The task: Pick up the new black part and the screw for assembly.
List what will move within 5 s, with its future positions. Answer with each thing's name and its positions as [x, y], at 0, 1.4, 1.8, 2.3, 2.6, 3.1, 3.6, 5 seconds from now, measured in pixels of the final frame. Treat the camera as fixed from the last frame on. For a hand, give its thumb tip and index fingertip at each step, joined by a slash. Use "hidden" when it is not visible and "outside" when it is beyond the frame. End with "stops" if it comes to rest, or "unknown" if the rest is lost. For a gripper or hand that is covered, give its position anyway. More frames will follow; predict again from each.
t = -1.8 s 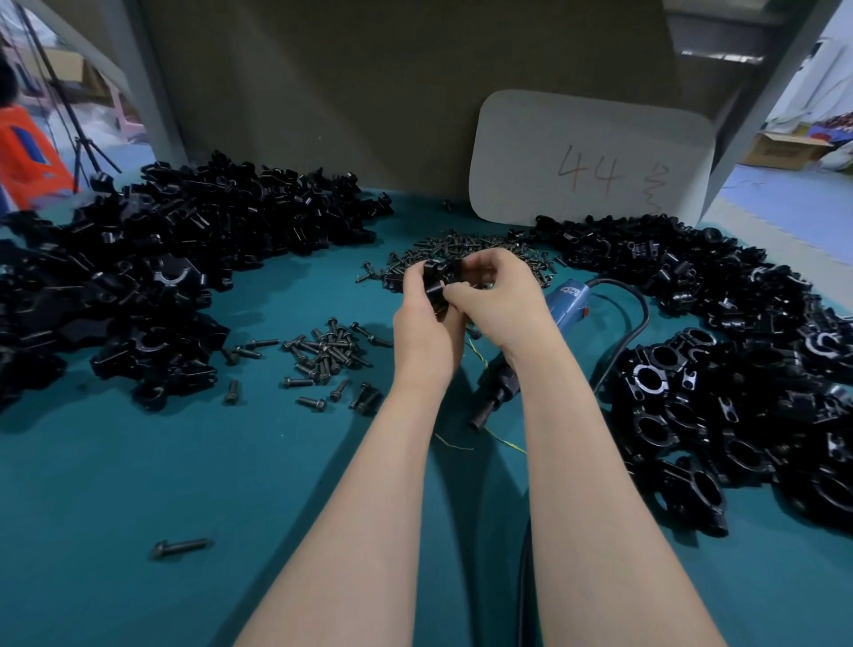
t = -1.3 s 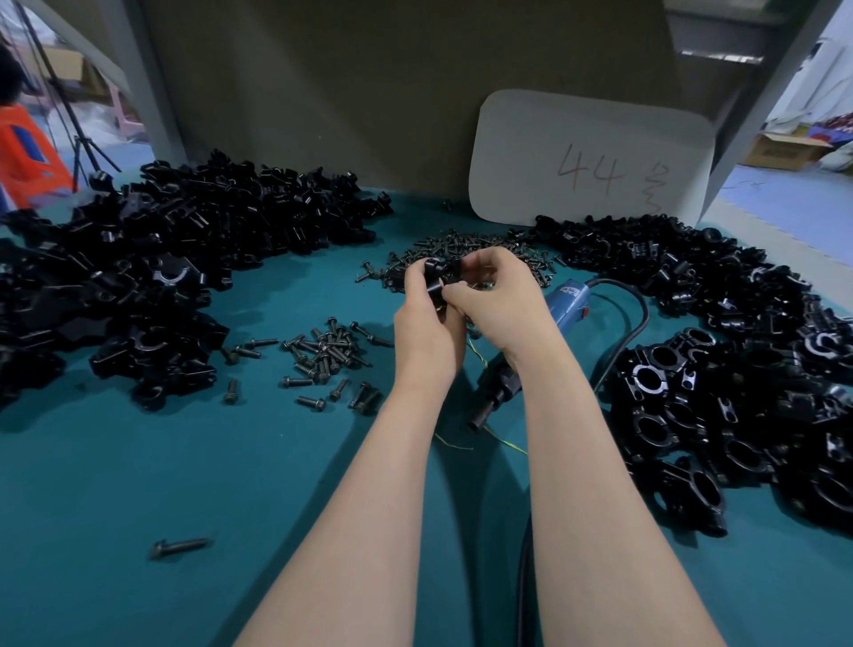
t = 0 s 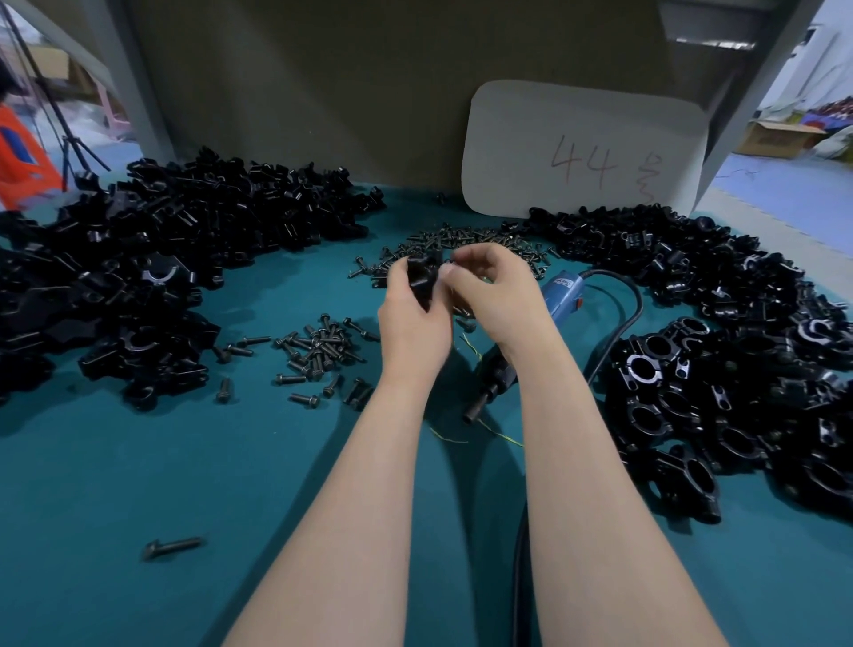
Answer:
black ring clamp: [424, 277] [422, 286] [425, 289] [427, 290] [422, 290] [423, 288] [418, 285] [394, 281]
dark metal screw: [446, 264] [437, 265] [436, 265] hidden hidden hidden [422, 269] hidden
left hand: [439, 272]/[428, 263] [444, 272]/[428, 287] [445, 272]/[429, 288] [450, 273]/[439, 291] [441, 272]/[433, 286] [429, 282]/[420, 284] [426, 280]/[410, 277] [422, 274]/[412, 270]
right hand: [447, 268]/[451, 256] [442, 255]/[441, 253] [443, 256]/[439, 253] [438, 261]/[434, 259] [435, 262]/[426, 258] [439, 255]/[445, 267] [433, 251]/[436, 266] [431, 271]/[433, 286]

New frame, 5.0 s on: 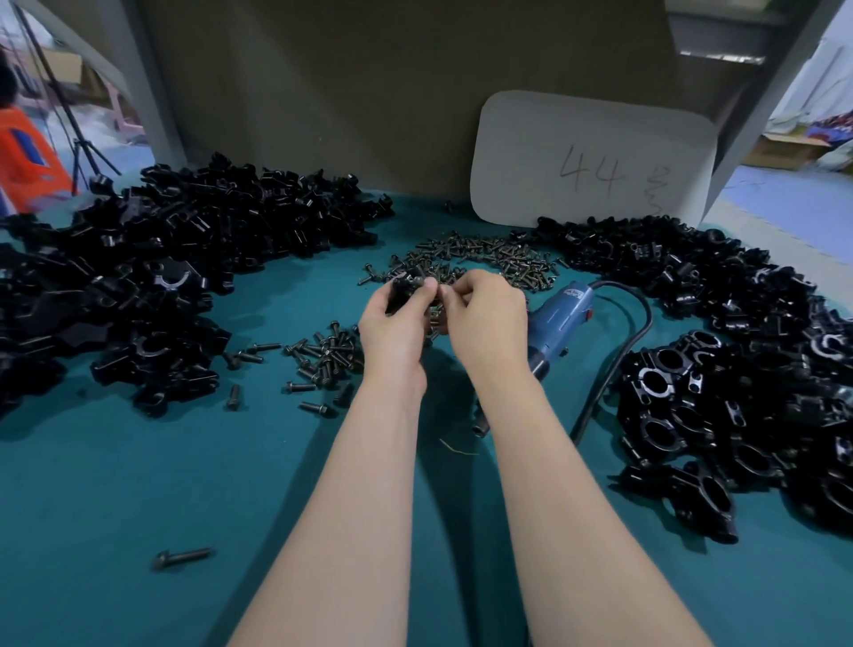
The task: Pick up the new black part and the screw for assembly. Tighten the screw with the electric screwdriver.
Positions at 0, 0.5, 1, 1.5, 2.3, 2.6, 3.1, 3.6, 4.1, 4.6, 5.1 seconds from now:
blue electric screwdriver: [546, 337] [546, 337] [546, 337] [546, 337] [570, 289] [584, 288] [598, 297] [601, 296] [590, 283] [588, 282] [583, 281]
black ring clamp: [405, 289] [400, 287] [398, 284] [394, 284] [398, 293] [405, 304] stops
left hand: [434, 283]/[423, 279] [422, 276]/[417, 274] [419, 276]/[414, 273] [420, 274]/[410, 272] [421, 283]/[418, 287] [420, 298]/[407, 307] [424, 306]/[408, 318] [428, 302]/[408, 317] [420, 302]/[402, 316] stops
right hand: [442, 280]/[444, 294] [439, 278]/[440, 290] [437, 288]/[434, 295] [428, 289]/[433, 307] [559, 272]/[574, 269] [633, 240]/[600, 256] [645, 248]/[625, 273] [642, 252]/[618, 275] [627, 248]/[612, 265] [626, 248]/[607, 266] [619, 246]/[607, 261]

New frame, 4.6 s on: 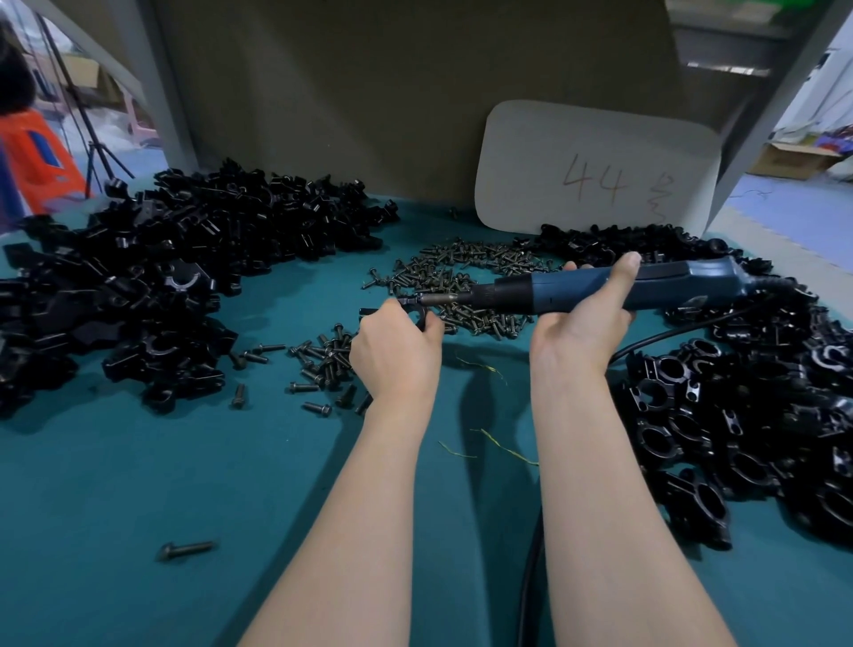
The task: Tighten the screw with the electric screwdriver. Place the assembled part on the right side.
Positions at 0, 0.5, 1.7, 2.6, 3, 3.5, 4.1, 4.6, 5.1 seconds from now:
blue electric screwdriver: [586, 289] [582, 289] [621, 239] [614, 241] [597, 223] [593, 215] [584, 206] [581, 200] [624, 197]
black ring clamp: [411, 311] [408, 310] [421, 369] [402, 301] [392, 306] [387, 304] [386, 305] [388, 306] [424, 337]
left hand: [420, 305]/[401, 315] [420, 306]/[402, 319] [438, 352]/[413, 362] [421, 291]/[420, 304] [410, 294]/[410, 308] [405, 292]/[407, 308] [403, 298]/[403, 315] [406, 298]/[406, 317] [430, 304]/[427, 321]
right hand: [625, 257]/[607, 274] [618, 255]/[607, 270] [645, 197]/[615, 195] [634, 196]/[638, 205] [580, 199]/[613, 196] [564, 192]/[605, 182] [549, 186]/[578, 173] [542, 183]/[562, 169] [619, 128]/[599, 136]

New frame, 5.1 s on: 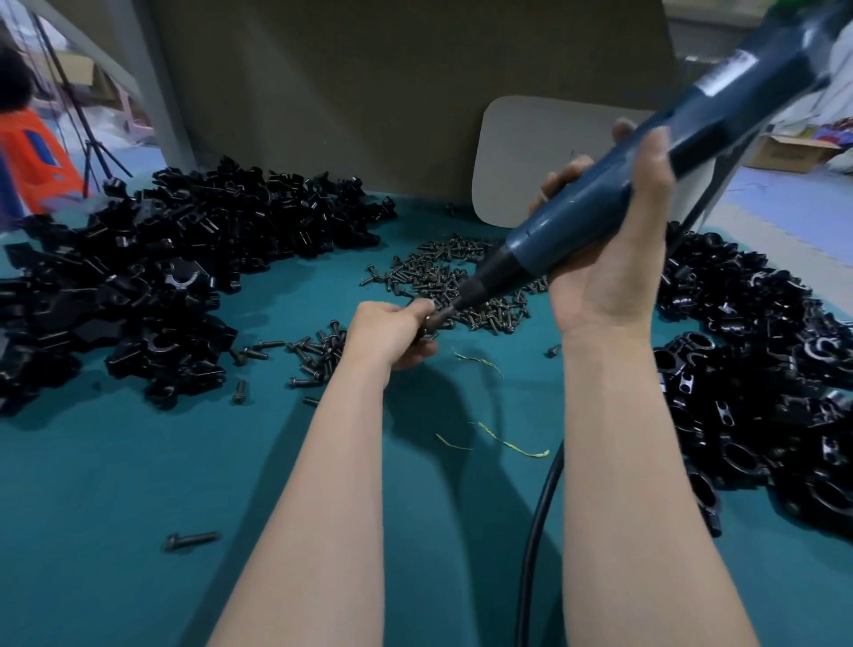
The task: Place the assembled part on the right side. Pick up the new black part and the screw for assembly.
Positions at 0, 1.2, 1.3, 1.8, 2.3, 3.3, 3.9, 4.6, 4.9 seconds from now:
blue electric screwdriver: [610, 193] [542, 324] stops
black ring clamp: [421, 332] [544, 290] [620, 295] [772, 346] hidden hidden hidden hidden hidden
black clamp body: hidden hidden hidden hidden hidden [475, 202] [593, 246] [464, 270] [443, 285]
black clamp cap: hidden hidden hidden hidden hidden hidden hidden [514, 254] [486, 284]
left hand: [427, 300]/[424, 317] [563, 321]/[524, 237] [636, 323]/[599, 257] [681, 380]/[692, 400] [320, 246]/[332, 236] [495, 189]/[482, 212] [611, 245]/[590, 239] [466, 274]/[471, 260] [438, 284]/[449, 266]
right hand: [608, 126]/[590, 133] [560, 273]/[559, 284] [643, 283]/[638, 305] [772, 327]/[777, 311] [383, 265]/[377, 259] [508, 202]/[499, 200] [649, 282]/[665, 283] [534, 242]/[530, 229] [504, 270]/[490, 254]

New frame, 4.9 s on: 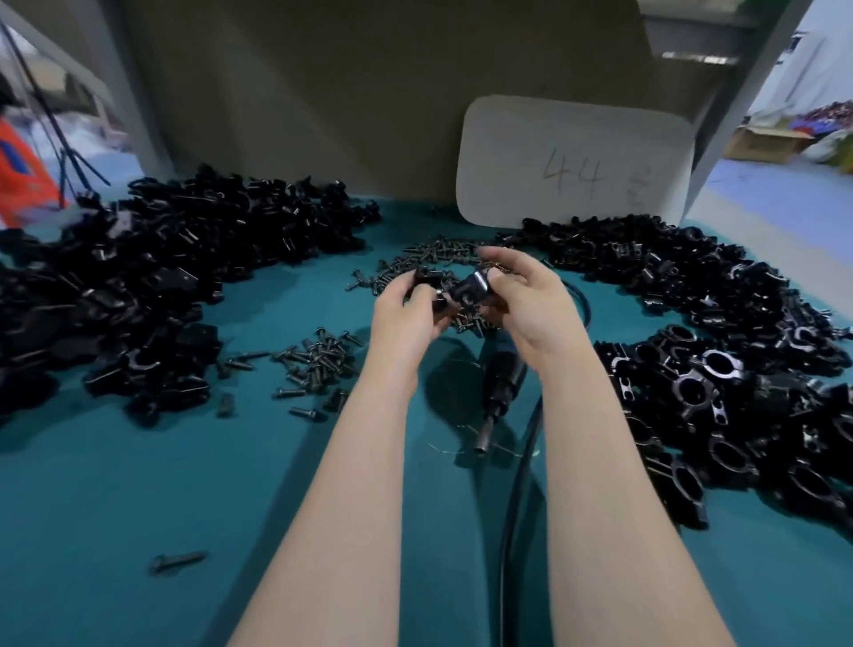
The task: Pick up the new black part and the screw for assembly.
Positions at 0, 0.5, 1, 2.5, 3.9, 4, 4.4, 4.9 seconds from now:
black clamp body: [429, 289] [425, 276] [417, 280] [404, 295] [426, 301] [420, 301] [406, 297] [368, 283]
black clamp cap: [472, 287] [446, 262] [445, 283] [418, 283] [435, 298] [429, 298] [414, 297] [378, 272]
left hand: [423, 289]/[434, 269] [445, 270]/[430, 263] [430, 272]/[418, 263] [419, 279]/[426, 298] [444, 288]/[430, 311] [438, 287]/[425, 314] [419, 283]/[404, 309] [380, 274]/[390, 287]
right hand: [489, 273]/[474, 257] [456, 283]/[457, 275] [461, 277]/[451, 278] [463, 278]/[453, 268] [438, 263]/[451, 284] [432, 259]/[450, 293] [414, 261]/[422, 278] [423, 268]/[425, 288]

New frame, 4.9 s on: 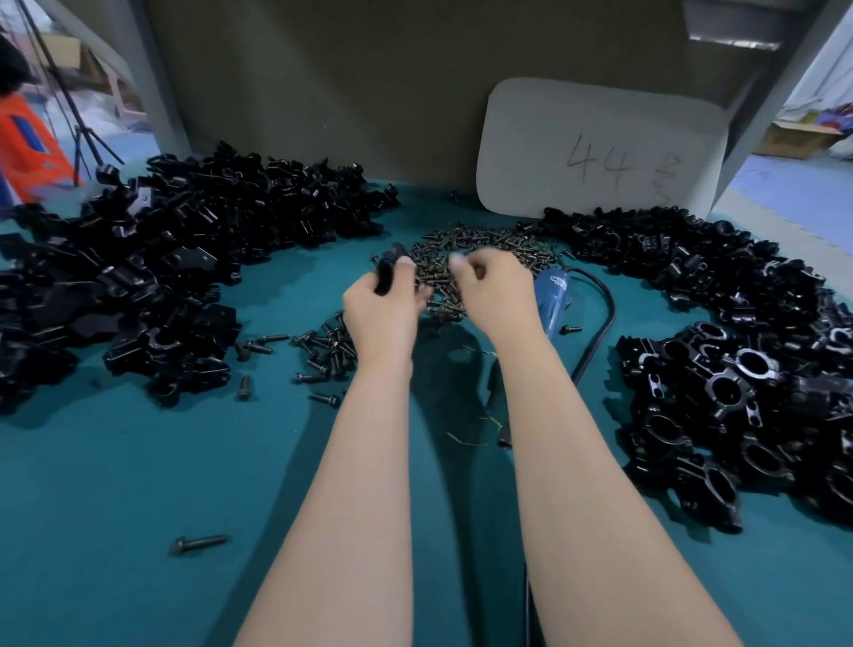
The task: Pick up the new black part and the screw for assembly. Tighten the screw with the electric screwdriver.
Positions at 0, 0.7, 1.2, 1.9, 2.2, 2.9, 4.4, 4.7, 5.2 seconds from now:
blue electric screwdriver: [549, 310] [549, 310] [549, 310] [529, 341] [564, 281] [593, 269] [583, 265] [581, 265] [579, 253]
black clamp body: [391, 268] [411, 271] [425, 273] [432, 289] [400, 280] [407, 291] [401, 286] stops
black clamp cap: [401, 256] [423, 276] [442, 279] [446, 291] [411, 271] [420, 294] [414, 290] stops
dark metal screw: hidden hidden hidden hidden hidden [426, 284] [409, 276] stops
left hand: [403, 258]/[413, 273] [418, 263]/[422, 266] [442, 265]/[445, 263] [438, 274]/[440, 283] [416, 272]/[418, 280] [421, 291]/[407, 302] [413, 284]/[398, 296] stops
right hand: [447, 254]/[447, 276] [467, 260]/[459, 261] [454, 274]/[450, 278] [502, 321]/[570, 297] [553, 256]/[564, 259] [647, 221]/[619, 239] [617, 224]/[606, 244] [615, 225]/[604, 242] [618, 215]/[608, 224]

